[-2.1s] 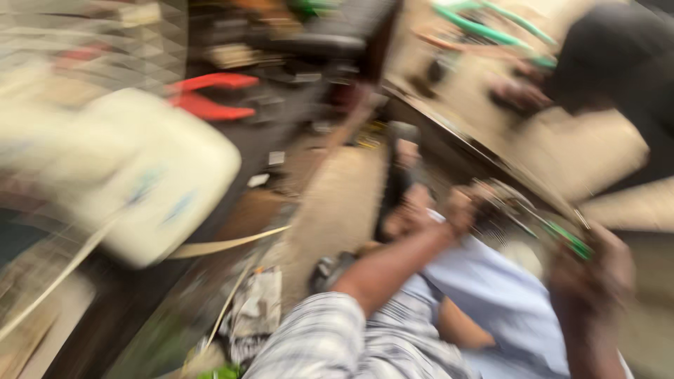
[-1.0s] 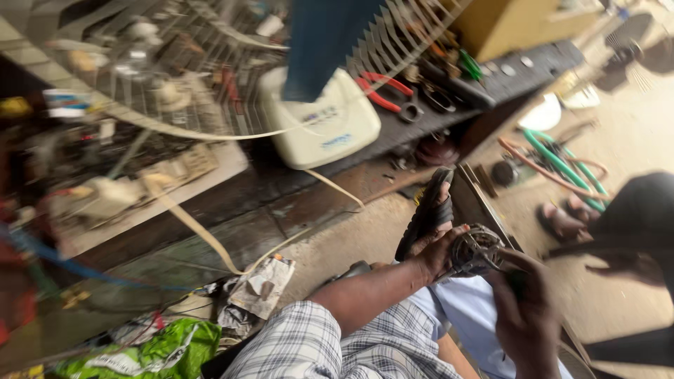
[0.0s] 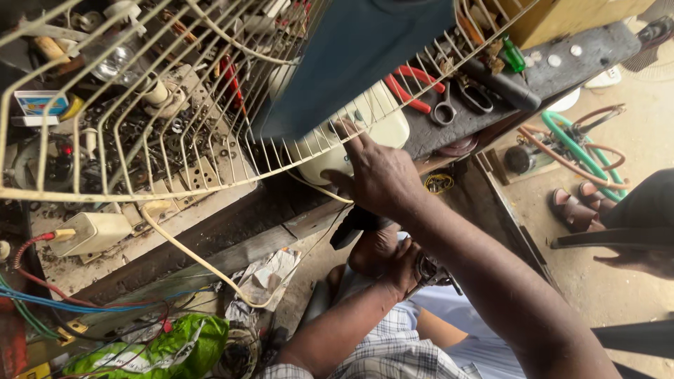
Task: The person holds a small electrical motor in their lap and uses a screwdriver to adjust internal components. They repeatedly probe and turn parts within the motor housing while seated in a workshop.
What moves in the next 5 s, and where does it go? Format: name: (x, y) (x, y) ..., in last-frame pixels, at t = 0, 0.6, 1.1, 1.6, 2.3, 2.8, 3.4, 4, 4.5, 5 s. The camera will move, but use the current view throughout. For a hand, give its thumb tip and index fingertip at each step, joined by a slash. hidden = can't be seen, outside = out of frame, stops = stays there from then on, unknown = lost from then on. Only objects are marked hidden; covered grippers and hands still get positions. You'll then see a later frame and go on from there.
small metal electric motor: (433, 270) (429, 267) (425, 268) (418, 266) (428, 260) (513, 250) (569, 293) (576, 303) (562, 298) (562, 299)
green-handled screwdriver: hidden hidden hidden hidden (496, 175) outside (650, 373) (631, 350) (618, 339) (636, 336)
left hand: (421, 236)/(428, 232) (418, 237)/(429, 231) (397, 219)/(413, 207) (402, 216)/(421, 212) (412, 228)/(436, 234) (499, 222)/(522, 233) (560, 267)/(567, 276) (572, 276)/(566, 284) (558, 273)/(557, 280) (559, 272)/(553, 276)
right hand: (326, 178)/(340, 121) (338, 97)/(357, 73) (309, 78)/(323, 53) (300, 85)/(308, 61) (481, 179)/(493, 148) outside (644, 377)/outside (621, 354)/(656, 352) (606, 342)/(636, 338) (634, 332)/(644, 337)

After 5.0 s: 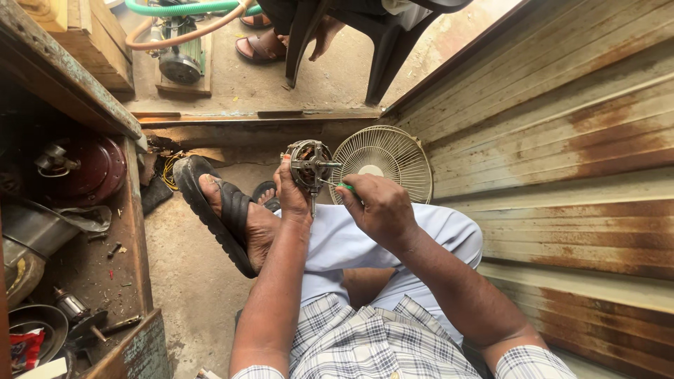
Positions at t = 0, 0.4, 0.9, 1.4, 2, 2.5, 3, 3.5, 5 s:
small metal electric motor: (311, 165) (303, 160) (294, 170) (292, 165) (291, 166) (294, 166) (295, 168) (295, 168) (286, 165)
green-handled screwdriver: (343, 187) (338, 188) hidden hidden (328, 187) (330, 187) (329, 192) (330, 198) (324, 189)
left hand: (284, 159)/(290, 156) (276, 154)/(282, 146) (267, 161)/(291, 150) (262, 160)/(282, 150) (264, 159)/(283, 152) (266, 161)/(275, 153) (269, 164)/(270, 158) (269, 163)/(273, 157) (254, 162)/(281, 152)
right hand: (340, 189)/(346, 179) (345, 193)/(344, 181) (333, 187)/(336, 175) (328, 183)/(338, 170) (327, 195)/(326, 172) (327, 190)/(334, 179) (327, 196)/(332, 182) (328, 204)/(332, 189) (321, 192)/(325, 178)

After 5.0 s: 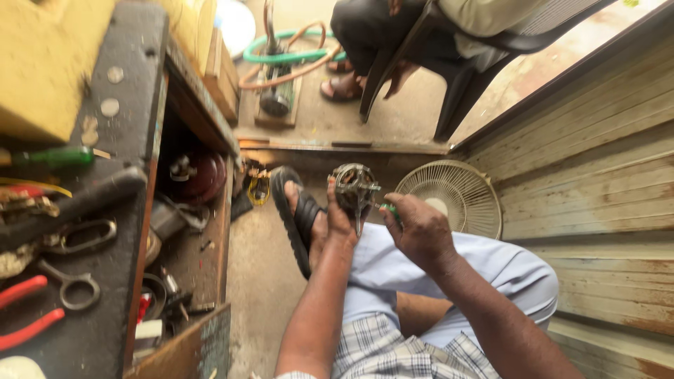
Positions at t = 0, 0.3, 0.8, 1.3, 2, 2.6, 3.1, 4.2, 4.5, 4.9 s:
small metal electric motor: (354, 187) (352, 187) (353, 188) (352, 185) (353, 185) (356, 187) (354, 187) (353, 187) (353, 188) (348, 200)
left hand: (327, 182)/(351, 175) (327, 181)/(351, 176) (328, 182)/(348, 176) (328, 178)/(345, 170) (329, 172)/(355, 168) (331, 177)/(352, 173) (329, 178)/(350, 174) (330, 180)/(352, 178) (330, 182)/(352, 177) (326, 199)/(343, 190)
right hand: (383, 210)/(388, 198) (383, 213)/(388, 203) (390, 212)/(393, 203) (387, 198)/(394, 194) (390, 197)/(392, 192) (392, 200)/(397, 183) (387, 203)/(398, 183) (388, 196)/(395, 185) (389, 197)/(395, 184) (383, 212)/(390, 197)

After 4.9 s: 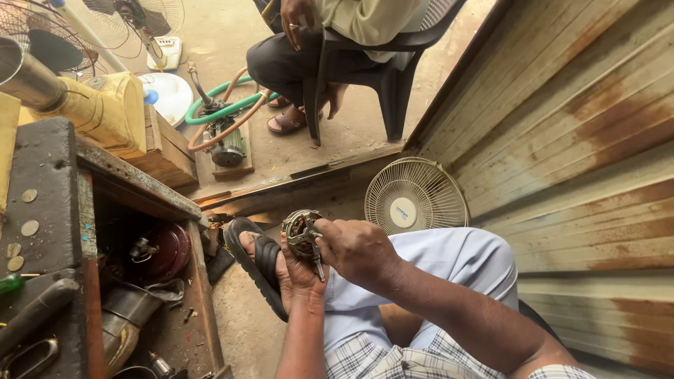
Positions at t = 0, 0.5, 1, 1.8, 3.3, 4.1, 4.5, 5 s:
small metal electric motor: (303, 233) (302, 226) (306, 226) (313, 224) (309, 216) (311, 217) stops
green-handled screwdriver: hidden hidden hidden (329, 240) (343, 215) (341, 220) (334, 226) (336, 230)
left hand: (280, 239)/(296, 225) (281, 227)/(299, 216) (283, 228)/(303, 216) (288, 227)/(313, 217) (284, 214)/(305, 205) (287, 219)/(309, 211) stops
right hand: (321, 241)/(322, 225) (319, 241)/(318, 220) (326, 241)/(325, 223) (334, 246)/(324, 229) (340, 208)/(341, 193) (337, 215)/(339, 203) (333, 232)/(333, 211) (326, 232)/(331, 213)

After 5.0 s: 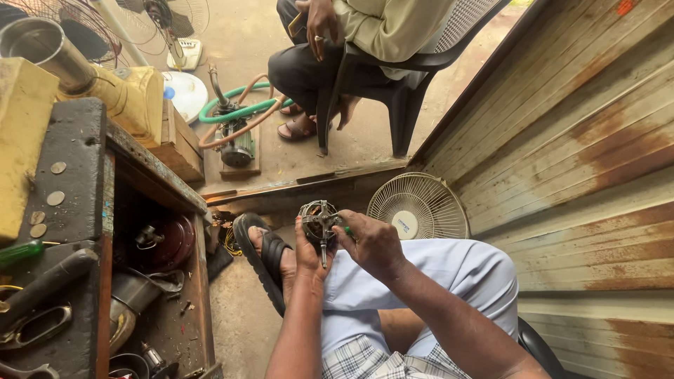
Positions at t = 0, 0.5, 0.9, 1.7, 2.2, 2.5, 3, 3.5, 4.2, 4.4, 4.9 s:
right hand: (336, 230)/(342, 212) (332, 236)/(339, 221) (334, 236)/(338, 217) (333, 241)/(334, 223) (336, 244)/(335, 231) (337, 239)/(336, 229) (337, 248)/(341, 232) (340, 242)/(347, 238) (348, 240)/(345, 232) (347, 234)/(338, 225) (356, 240)/(348, 236)

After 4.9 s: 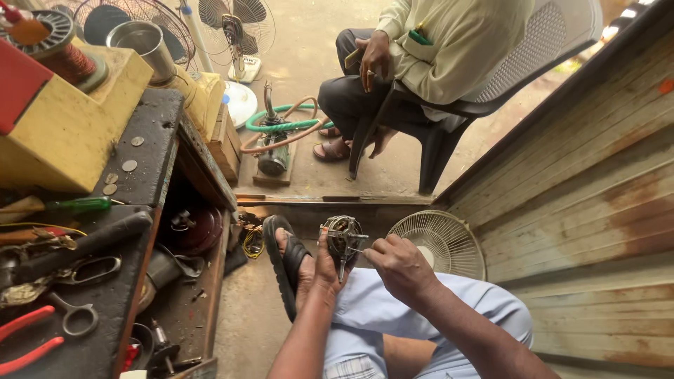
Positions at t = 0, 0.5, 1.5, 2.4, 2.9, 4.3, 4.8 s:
small metal electric motor: (342, 237) (343, 236) (339, 239) (318, 248) (321, 249) stops
green-handled screwdriver: (363, 252) (359, 250) (359, 253) (337, 260) (345, 264) (360, 248) (360, 245)
left hand: (321, 231)/(343, 230) (322, 228)/(344, 227) (316, 233)/(341, 231) (296, 240)/(319, 235) (299, 245)/(321, 240) (299, 246)/(324, 242) (299, 242)/(323, 237)
right hand: (378, 261)/(372, 255) (372, 262)/(369, 254) (356, 259)/(357, 243) (342, 269)/(342, 255) (343, 268)/(349, 256) (357, 250)/(363, 240) (355, 243)/(360, 233)

